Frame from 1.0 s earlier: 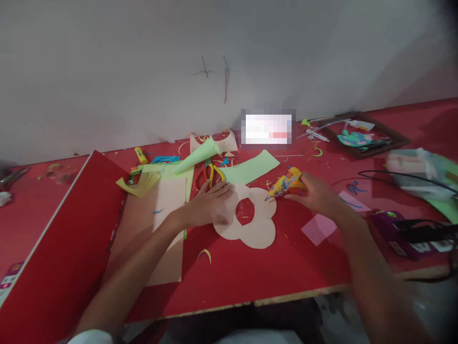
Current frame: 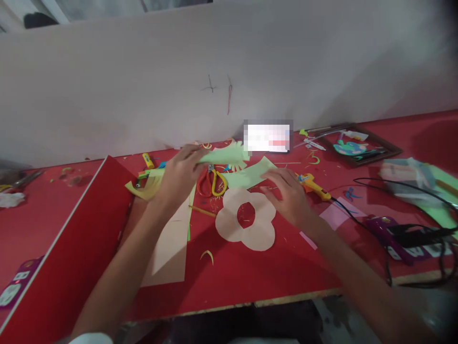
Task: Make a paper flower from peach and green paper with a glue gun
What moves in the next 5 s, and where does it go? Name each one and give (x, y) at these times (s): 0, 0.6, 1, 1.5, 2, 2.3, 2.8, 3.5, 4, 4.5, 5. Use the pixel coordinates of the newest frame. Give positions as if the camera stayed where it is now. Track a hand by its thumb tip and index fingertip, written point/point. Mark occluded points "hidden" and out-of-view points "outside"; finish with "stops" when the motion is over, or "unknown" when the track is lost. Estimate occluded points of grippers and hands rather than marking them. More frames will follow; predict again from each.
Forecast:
peach paper flower cutout: (245, 219) (245, 219) (247, 215) (206, 176) (188, 175) (161, 166) (188, 175) (181, 176) (185, 175) (155, 168) (166, 168)
green fringed paper tube: (223, 155) (284, 165) (299, 161) (263, 181) (253, 188) (257, 185) (258, 200) (252, 184) (249, 174) (307, 159) (304, 160)
left hand: (205, 162)/(210, 154) (222, 200)/(216, 208) (232, 198)/(225, 204) (191, 165)/(187, 173) (171, 160)/(165, 169) (142, 155)/(135, 164) (169, 165)/(161, 178) (161, 165)/(153, 176) (165, 166)/(154, 178) (129, 158)/(122, 169) (150, 158)/(147, 167)
right hand: (264, 186)/(260, 178) (272, 173)/(278, 161) (286, 167)/(293, 159) (255, 186)/(260, 178) (244, 195)/(249, 187) (247, 195)/(252, 187) (264, 205)/(274, 180) unknown

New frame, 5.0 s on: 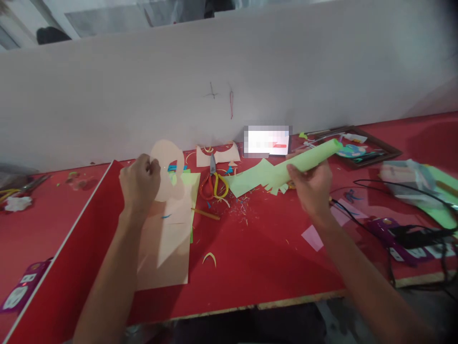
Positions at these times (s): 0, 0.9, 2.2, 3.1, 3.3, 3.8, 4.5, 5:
peach paper flower cutout: (170, 171) (205, 161) (258, 129) (254, 135) (258, 128) (276, 134) (272, 192) (261, 205)
green fringed paper tube: (304, 162) (254, 202) stops
left hand: (155, 162)/(152, 171) (188, 151)/(188, 159) unknown
right hand: (290, 166)/(293, 157) (251, 205)/(255, 179) (261, 101)/(272, 119) (281, 97)/(289, 116) (293, 93)/(300, 117) (326, 110)/(342, 94) (311, 195)/(311, 170) (286, 212)/(279, 185)

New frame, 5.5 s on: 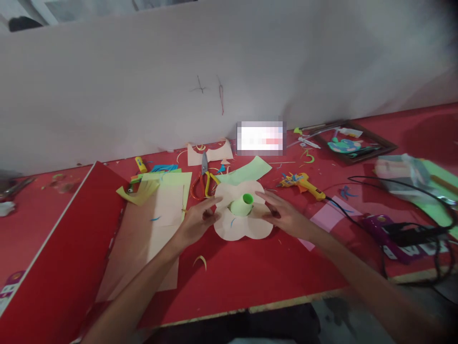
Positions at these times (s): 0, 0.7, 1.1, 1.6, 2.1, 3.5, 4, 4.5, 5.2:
green fringed paper tube: (243, 204) (243, 204) (243, 204) (243, 204) (243, 204) (243, 204) (241, 190) (238, 191) (242, 194)
orange-brown pencil: (185, 218) (185, 218) (185, 218) (185, 218) (185, 218) (252, 246) (262, 194) (258, 193) (262, 197)
left hand: (220, 213)/(222, 199) (219, 213)/(224, 199) (222, 217)/(226, 200) (222, 220)/(227, 201) (217, 220)/(227, 210) (237, 264)/(240, 267) (256, 188)/(248, 179) (250, 188)/(245, 189) (258, 191)/(248, 196)
right hand: (261, 215)/(253, 193) (259, 215)/(250, 198) (258, 214)/(253, 204) (262, 214)/(255, 206) (262, 219)/(253, 216) (261, 247)/(258, 250) (260, 187)/(264, 198) (256, 195)/(263, 198) (254, 199)/(258, 202)

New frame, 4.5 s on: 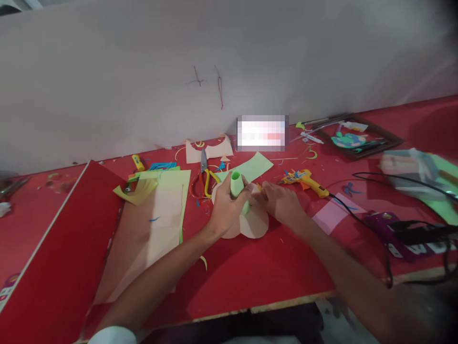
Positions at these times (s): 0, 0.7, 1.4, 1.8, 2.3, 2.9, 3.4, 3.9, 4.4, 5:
peach paper flower cutout: (242, 213) (243, 213) (232, 212) (233, 212) (234, 207) (232, 212) (232, 212) (231, 207) stops
green fringed paper tube: (238, 189) (243, 192) (228, 193) (229, 196) (218, 186) (230, 194) (231, 193) (214, 178) (227, 189) (225, 180)
orange-brown pencil: (260, 192) (265, 196) (269, 183) (257, 196) (264, 180) (254, 201) (254, 195) (263, 180) (255, 197) (257, 183)
left hand: (251, 186)/(246, 188) (259, 189)/(249, 194) (250, 206)/(235, 197) (248, 206)/(239, 196) (234, 179)/(226, 180) (251, 198)/(239, 193) (252, 199)/(238, 193) (231, 173)/(222, 167) (247, 192)/(237, 187) (237, 176)/(228, 173)
right hand: (257, 193)/(264, 195) (255, 197)/(259, 201) (267, 182)/(267, 186) (247, 198)/(245, 201) (263, 181)/(259, 183) (245, 204)/(249, 207) (245, 195)/(244, 197) (261, 181)/(260, 181) (247, 199)/(248, 201) (252, 185)/(251, 188)

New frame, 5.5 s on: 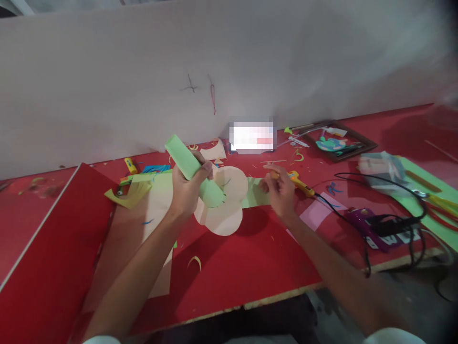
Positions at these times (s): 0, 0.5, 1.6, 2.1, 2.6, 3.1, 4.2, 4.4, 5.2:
peach paper flower cutout: (218, 199) (213, 189) (164, 171) (192, 187) (195, 193) (207, 202) (224, 210) stops
green fringed paper tube: (194, 170) (180, 165) (113, 152) (162, 157) (162, 160) (193, 175) (217, 187) (218, 190) (224, 190)
orange-brown pencil: (271, 177) (262, 179) (274, 168) (269, 166) (235, 176) hidden (249, 188) (252, 190) (246, 192)
flat light green paper strip: (256, 192) (253, 197) (248, 179) stops
left hand: (213, 164)/(203, 165) (202, 158)/(187, 158) (126, 134)/(113, 142) (179, 146)/(166, 148) (175, 147)/(166, 149) (213, 175)/(206, 172) (231, 183)/(224, 179) (235, 189)/(226, 186) (238, 187)/(230, 185)
right hand: (267, 175)/(263, 174) (252, 184)/(258, 182) (274, 181)/(265, 174) (262, 177)/(258, 174) (228, 177)/(222, 177) unknown

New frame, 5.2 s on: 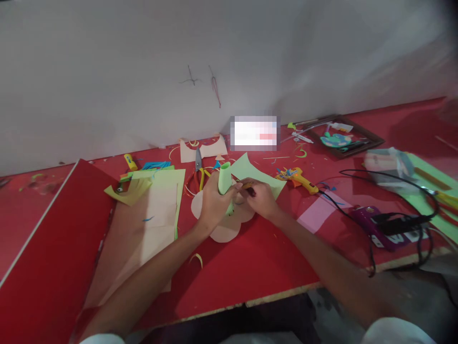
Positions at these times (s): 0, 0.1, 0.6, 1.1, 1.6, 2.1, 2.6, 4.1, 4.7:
peach paper flower cutout: (225, 209) (225, 208) (220, 209) (220, 210) (219, 206) (168, 180) (166, 195) (157, 205) (157, 205)
green fringed paper tube: (225, 186) (223, 185) (217, 190) (220, 193) (221, 182) (143, 153) (146, 172) (141, 180) (141, 180)
orange-brown pencil: (248, 189) (253, 181) (262, 180) (241, 194) (259, 182) (245, 181) (239, 191) (244, 197) (244, 197)
left hand: (241, 184)/(232, 181) (238, 181)/(230, 177) (230, 189)/(224, 183) (234, 190)/(229, 184) (236, 187)/(229, 182) (160, 149)/(150, 148) (162, 171)/(148, 167) (127, 184)/(105, 169) (188, 207)/(198, 204)
right hand: (239, 187)/(238, 189) (245, 180)/(245, 183) (256, 178)/(254, 182) (232, 193)/(233, 197) (250, 176)/(254, 185) (243, 184)/(246, 187) (238, 191)/(240, 191) (251, 180)/(235, 179) (209, 155)/(199, 141)

